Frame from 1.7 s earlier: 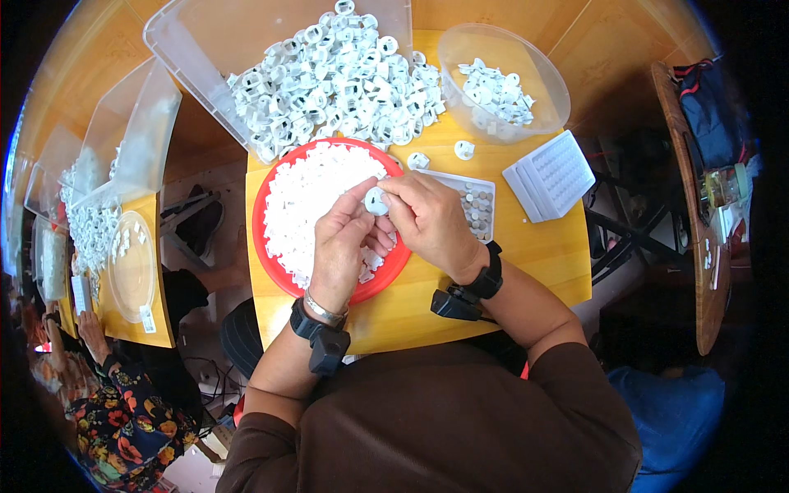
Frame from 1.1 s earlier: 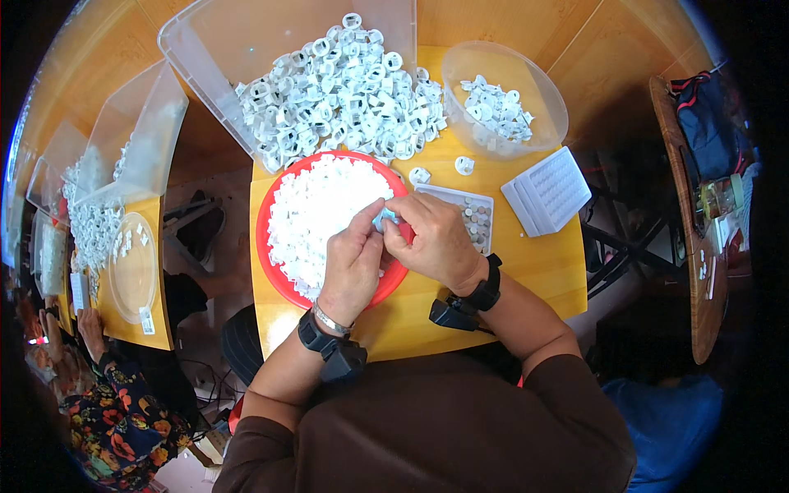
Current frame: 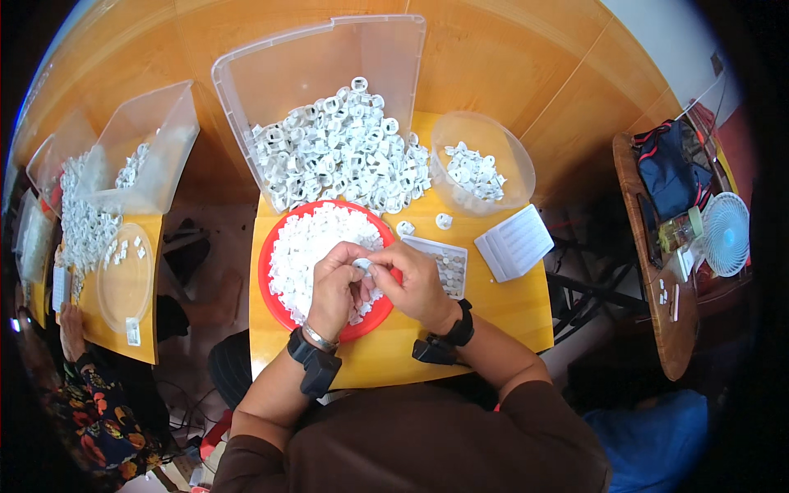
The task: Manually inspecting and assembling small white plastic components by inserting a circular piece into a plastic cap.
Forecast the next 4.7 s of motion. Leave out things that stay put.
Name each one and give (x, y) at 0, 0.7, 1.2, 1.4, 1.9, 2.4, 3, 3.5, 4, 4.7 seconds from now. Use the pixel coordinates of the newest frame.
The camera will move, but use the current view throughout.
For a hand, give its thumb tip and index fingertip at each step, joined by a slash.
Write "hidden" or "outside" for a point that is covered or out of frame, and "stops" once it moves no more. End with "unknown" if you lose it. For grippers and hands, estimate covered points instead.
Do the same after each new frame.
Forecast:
round white plastic cap: (443, 221) (443, 221) (429, 214) (423, 211) (365, 256) (371, 256) (365, 253) (372, 259) (372, 260) (357, 252)
left hand: (356, 273)/(369, 256) (364, 265)/(374, 239) (366, 264)/(377, 241) (365, 263)/(376, 242) (363, 256)/(371, 244) (356, 253)/(368, 247) (352, 250)/(364, 248) (354, 252)/(367, 250) (356, 252)/(369, 250) (342, 249)/(355, 247)
right hand: (378, 269)/(375, 259) (458, 189)/(461, 185) (441, 220)/(447, 217) (427, 220)/(427, 204) (376, 268)/(372, 242) (385, 260)/(382, 245) (381, 265)/(383, 245) (374, 273)/(379, 257) (375, 274)/(375, 249) (426, 228)/(425, 219)

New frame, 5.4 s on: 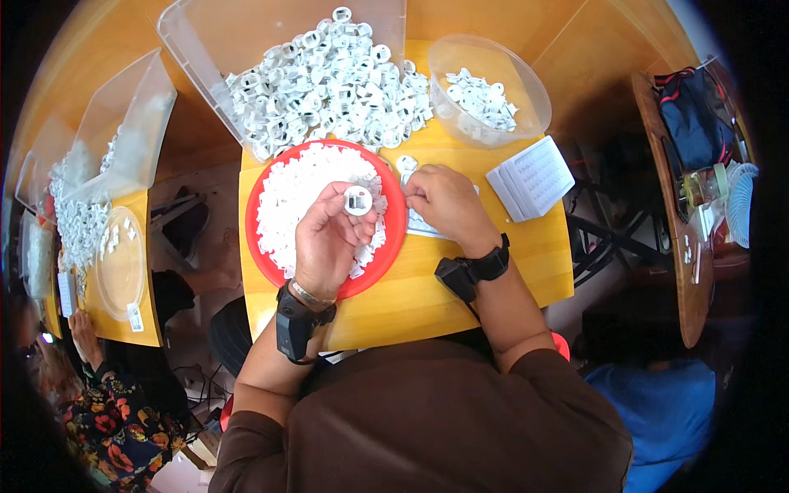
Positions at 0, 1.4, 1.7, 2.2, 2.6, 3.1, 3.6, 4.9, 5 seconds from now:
round white plastic cap: (357, 200) (377, 213) (370, 206) (360, 197) (369, 195) (381, 192) (380, 193) (379, 212) (375, 208)
left hand: (339, 196)/(354, 190) (366, 205)/(377, 204) (356, 201)/(368, 198) (343, 191)/(357, 190) (366, 193)/(377, 186) (368, 189)/(376, 187) (367, 189)/(376, 188) (359, 201)/(379, 200) (357, 201)/(377, 198)
right hand: (415, 195)/(418, 198) (383, 210)/(389, 208) (402, 192)/(403, 192) (419, 193)/(420, 190) (434, 191)/(436, 190) (449, 203)/(451, 186) (453, 205)/(455, 190) (390, 198)/(385, 191) (389, 197)/(384, 189)

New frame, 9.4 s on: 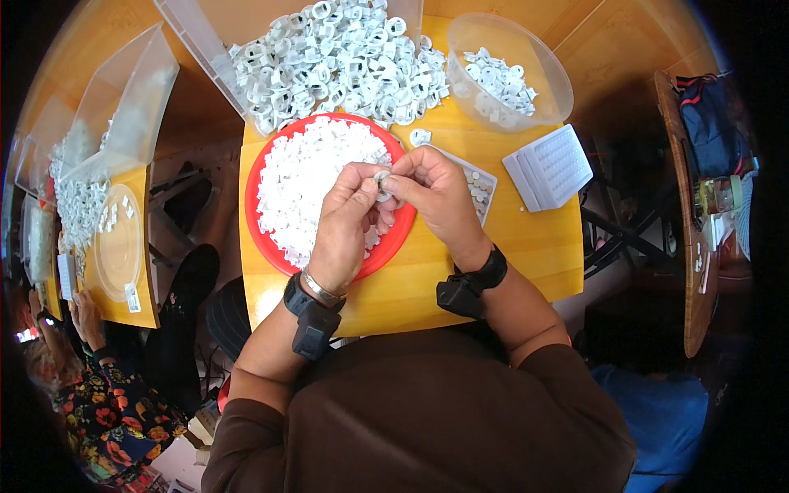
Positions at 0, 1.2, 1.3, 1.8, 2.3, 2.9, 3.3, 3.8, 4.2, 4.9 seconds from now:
round white plastic cap: (383, 186) (353, 173) (345, 170) (341, 169) (367, 181) (384, 192) (380, 191) (380, 193) (382, 191) (389, 180)
small white plastic cover: hidden hidden hidden hidden (388, 168) (391, 171) (385, 182) (382, 187) hidden hidden
left hand: (371, 181)/(388, 176) (335, 169)/(353, 165) (326, 167)/(346, 163) (322, 165)/(342, 162) (347, 173)/(365, 172) (367, 180)/(382, 182) (364, 178)/(380, 179) (364, 178)/(381, 181) (367, 180)/(383, 176) (372, 185)/(392, 173)
right hand: (389, 180)/(394, 176) (438, 146)/(440, 142) (428, 155)/(432, 148) (388, 195)/(391, 189) (399, 173)/(394, 169) (403, 170)/(395, 163) (400, 183)/(387, 177) (396, 186)/(389, 181) (390, 187)/(390, 180) (391, 182)/(397, 170)

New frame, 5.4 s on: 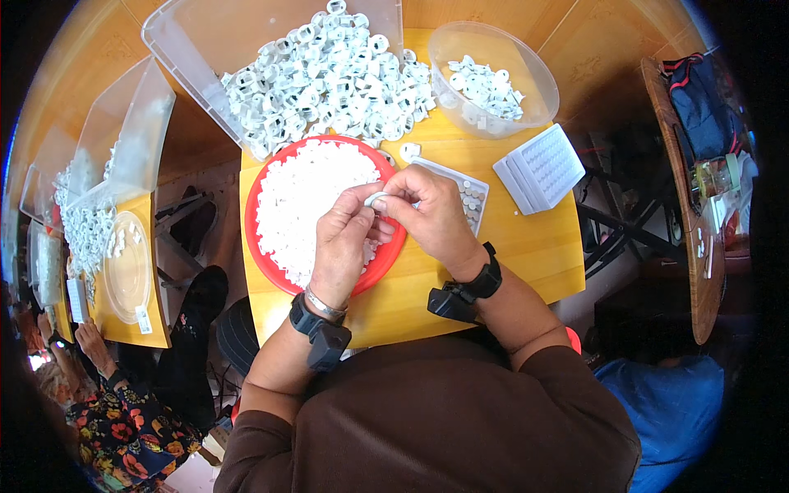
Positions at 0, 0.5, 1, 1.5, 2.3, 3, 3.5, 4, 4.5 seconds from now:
round white plastic cap: (376, 200) (379, 194) (379, 197) (377, 199) (367, 201) (362, 213) (473, 56) (473, 56) hidden
round white plastic cap: (409, 152) (409, 152) (409, 152) (409, 152) (409, 152) (409, 152) (409, 152) (405, 156) (375, 184)
left hand: (366, 209)/(381, 187) (365, 211)/(377, 181) (365, 205)/(380, 180) (369, 216)/(377, 185) (363, 207)/(374, 184) (350, 217)/(368, 203) (356, 206)/(363, 175) (360, 206)/(371, 182) (359, 201)/(374, 183)
right hand: (383, 201)/(390, 194) (383, 199)/(382, 189) (386, 189)/(387, 191) (386, 206)/(383, 188) (386, 199)/(381, 190) (377, 220)/(370, 204) (476, 123)/(473, 112) (411, 163)/(409, 149) (395, 178)/(387, 173)

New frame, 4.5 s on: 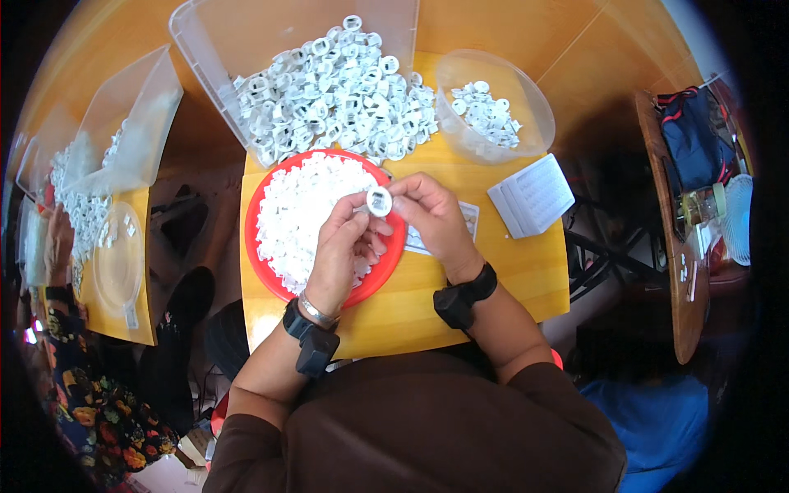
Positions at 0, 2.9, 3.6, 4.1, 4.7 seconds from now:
round white plastic cap: (378, 201) (369, 211) (377, 224) (376, 223) (367, 217)
left hand: (361, 215)/(376, 200) (349, 205)/(366, 201) (353, 215)/(376, 212) (351, 213)/(373, 214) (342, 209)/(365, 210)
right hand: (397, 197)/(389, 191) (439, 207)/(438, 206) (390, 217)/(377, 206) (389, 211)/(385, 209) (385, 221)/(377, 213)

